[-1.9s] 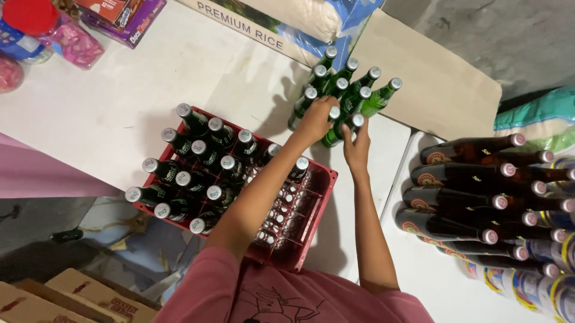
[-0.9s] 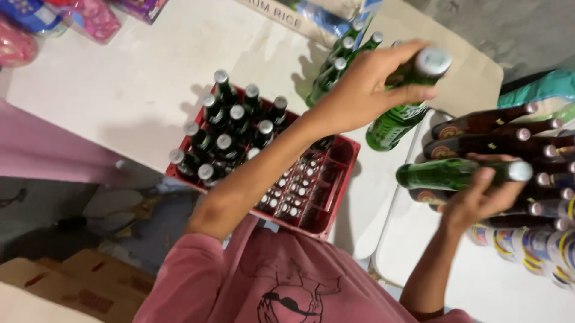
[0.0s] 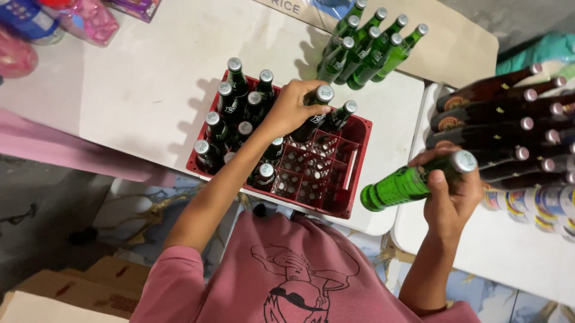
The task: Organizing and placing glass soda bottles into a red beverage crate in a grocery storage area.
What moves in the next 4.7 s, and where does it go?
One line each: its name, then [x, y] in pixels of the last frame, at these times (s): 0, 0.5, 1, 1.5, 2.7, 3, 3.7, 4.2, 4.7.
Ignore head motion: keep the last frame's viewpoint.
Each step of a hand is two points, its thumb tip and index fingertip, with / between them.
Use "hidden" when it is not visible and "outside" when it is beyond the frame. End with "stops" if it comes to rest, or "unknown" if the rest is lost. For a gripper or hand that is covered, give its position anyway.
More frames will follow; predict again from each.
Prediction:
green Sprite bottle: [310, 118] [309, 130] [318, 127] [322, 124] hidden hidden [314, 117] stops
green Sprite bottle: [413, 182] [403, 182] [366, 147] [343, 131] [336, 129] stops
green Sprite bottle: [371, 63] [371, 63] [371, 63] [371, 63] [396, 49] [384, 57] [384, 69] [422, 91] [405, 105]
green Sprite bottle: [396, 55] [396, 55] [396, 55] [396, 55] [396, 55] [396, 55] [418, 74] [416, 133] [415, 191]
left hand: [329, 110]/[333, 94] [319, 131]/[319, 119] [314, 127]/[318, 120] [314, 127]/[322, 115] [404, 59]/[403, 38] [399, 57]/[400, 30] [400, 71]/[407, 57] [435, 86]/[436, 67] [432, 96]/[429, 60]
right hand: [436, 172]/[441, 156] [421, 175]/[427, 161] [377, 140]/[387, 126] [346, 126]/[351, 116] [424, 83]/[428, 72] [419, 49]/[440, 31] [425, 79]/[436, 70] [423, 141]/[434, 133] [432, 180]/[439, 177]

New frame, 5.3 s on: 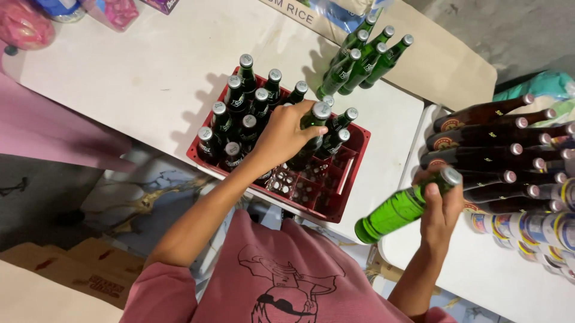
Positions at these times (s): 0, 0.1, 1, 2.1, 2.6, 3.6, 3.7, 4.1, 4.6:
green Sprite bottle: [307, 139] [307, 142] [309, 152] [314, 146] hidden hidden hidden hidden [333, 139]
green Sprite bottle: [402, 208] [400, 203] [370, 167] [332, 160] [340, 161] [349, 155] stops
green Sprite bottle: [337, 76] [337, 76] [337, 76] [337, 76] [337, 76] [352, 71] [354, 75] [364, 85] [448, 45]
green Sprite bottle: [361, 71] [361, 71] [361, 71] [361, 71] [361, 71] [381, 67] [381, 75] [393, 108] [409, 153]
left hand: [327, 132]/[323, 111] [324, 133]/[319, 115] [311, 155]/[307, 143] [311, 150]/[313, 139] [319, 160]/[324, 145] [359, 76]/[356, 61] [359, 77]/[356, 62] [370, 90]/[373, 75] [456, 54]/[464, 16]
right hand: [433, 184]/[433, 171] [429, 178]/[430, 164] [387, 160]/[393, 146] [329, 165]/[335, 149] [346, 173]/[353, 146] [384, 61]/[390, 52] [387, 72]/[391, 63] [406, 111]/[414, 101] [422, 157]/[429, 150]

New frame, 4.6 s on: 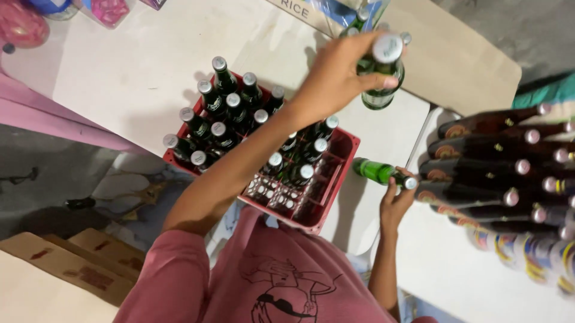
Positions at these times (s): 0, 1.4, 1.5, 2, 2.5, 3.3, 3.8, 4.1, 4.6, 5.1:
green Sprite bottle: [381, 76] [273, 191] [274, 193] [274, 201] [273, 200] [278, 198] stops
green Sprite bottle: [381, 172] [342, 263] [336, 262] [317, 239] [298, 222] [290, 217] [306, 210] stops
green Sprite bottle: [332, 67] [332, 67] [332, 67] [332, 67] [332, 67] [332, 67] [332, 67] [338, 72] [327, 80] [326, 80]
green Sprite bottle: [402, 43] [402, 43] [402, 43] [402, 43] [402, 43] [402, 43] [402, 43] [402, 43] [384, 79] [392, 86]
left hand: [396, 83]/[401, 43] [284, 200]/[286, 176] [285, 202]/[287, 176] [280, 210]/[284, 194] [281, 214]/[281, 180] [303, 182]/[312, 169] [378, 122]/[385, 106] [351, 90]/[348, 80] [349, 75]/[332, 57] [346, 78]/[336, 66]
right hand: [393, 178]/[401, 171] [368, 279]/[385, 249] [359, 280]/[379, 250] [338, 248]/[354, 233] [305, 228]/[320, 217] [279, 222]/[293, 204] [326, 222]/[325, 201] [373, 176]/[372, 158] [389, 77]/[403, 65] [390, 83]/[399, 77]

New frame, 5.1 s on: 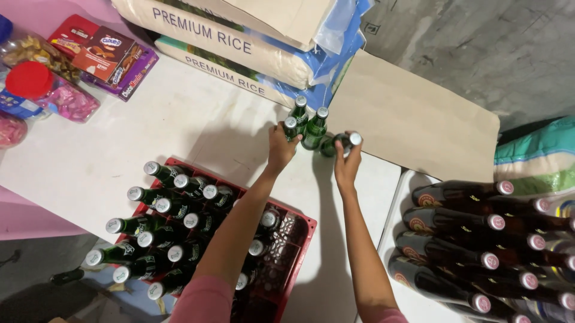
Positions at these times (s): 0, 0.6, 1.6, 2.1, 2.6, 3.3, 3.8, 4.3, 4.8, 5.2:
green Sprite bottle: [290, 134] [307, 134] [245, 232] [202, 256] [181, 240] [218, 236] [255, 263] [258, 260] [270, 245] [274, 248]
green Sprite bottle: [339, 144] [395, 225] [368, 271] [339, 236] [327, 198] [305, 204] [295, 211] [278, 222] stops
left hand: [301, 135]/[288, 124] [305, 136]/[306, 113] [192, 240]/[242, 203] [145, 264]/[197, 221] [126, 230]/[162, 196] [186, 214]/[217, 185] [259, 270]/[276, 234] [270, 266]/[284, 232] [275, 253]/[291, 217] [268, 245]/[277, 238]
right hand: [338, 140]/[348, 133] [407, 226]/[428, 214] [413, 275]/[389, 248] [357, 240]/[356, 217] [322, 197]/[345, 184] [291, 209]/[305, 197] [304, 261]/[311, 233] [261, 257]/[272, 236] [267, 247]/[280, 229] [270, 253]/[280, 237]

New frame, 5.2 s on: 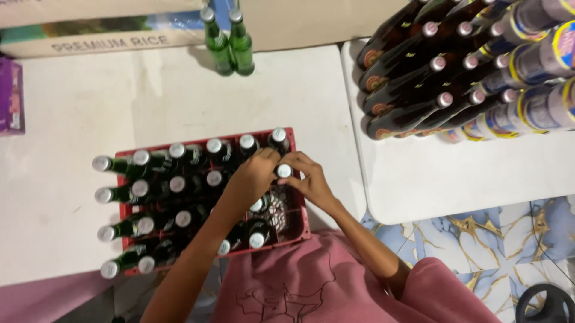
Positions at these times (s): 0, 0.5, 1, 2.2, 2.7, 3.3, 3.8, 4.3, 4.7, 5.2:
green Sprite bottle: [241, 46] [241, 46] [252, 50] [332, 199] [308, 234] [298, 215] [291, 218] [301, 240] stops
green Sprite bottle: [217, 46] [217, 46] [217, 46] [217, 46] [217, 46] [217, 46] [217, 46] [217, 46] [217, 46] [260, 60]
left hand: [273, 176]/[277, 164] [265, 147]/[268, 133] [265, 131]/[265, 118] [268, 196]/[263, 172] [276, 190]/[270, 167] [276, 190]/[270, 167] [274, 197]/[267, 173] [277, 176]/[271, 148] [272, 107]/[256, 80] [276, 128]/[270, 106]
right hand: [279, 182]/[280, 165] [294, 157]/[283, 136] [246, 47]/[252, 26] [349, 187]/[352, 177] [327, 225]/[335, 206] [309, 209]/[313, 194] [292, 223]/[294, 203] [337, 199]/[313, 169] [257, 59]/[257, 40] [277, 61]/[275, 49]

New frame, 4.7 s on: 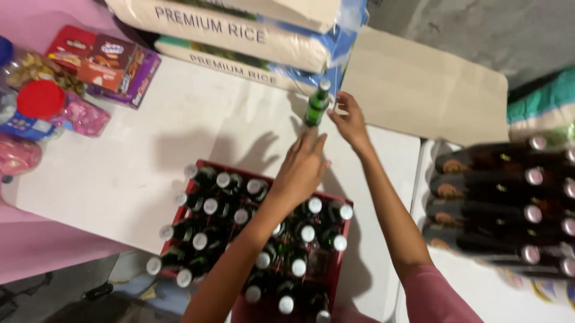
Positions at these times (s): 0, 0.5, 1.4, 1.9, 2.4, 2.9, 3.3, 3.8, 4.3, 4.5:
red beverage crate: [256, 244] [256, 244] [256, 244] [256, 244] [256, 244] [256, 244] [256, 244] [266, 222] stops
green Sprite bottle: [317, 105] [333, 117] [358, 265] [375, 298] [318, 265] [326, 242] [313, 260] stops
left hand: [329, 160]/[324, 132] [324, 178]/[327, 157] [316, 256]/[318, 231] [297, 255]/[315, 231] [305, 252]/[318, 231] [305, 252]/[316, 231] [202, 233]/[217, 221] [194, 201]/[195, 197] [205, 189]/[214, 200] [200, 189]/[209, 202]
right hand: [328, 110]/[335, 95] [345, 118]/[348, 108] [377, 261]/[380, 250] [411, 279]/[425, 268] [345, 244]/[349, 231] [334, 238]/[338, 225] [344, 245]/[349, 224] [354, 218]/[348, 217] [361, 213]/[352, 211] [352, 227]/[349, 222]

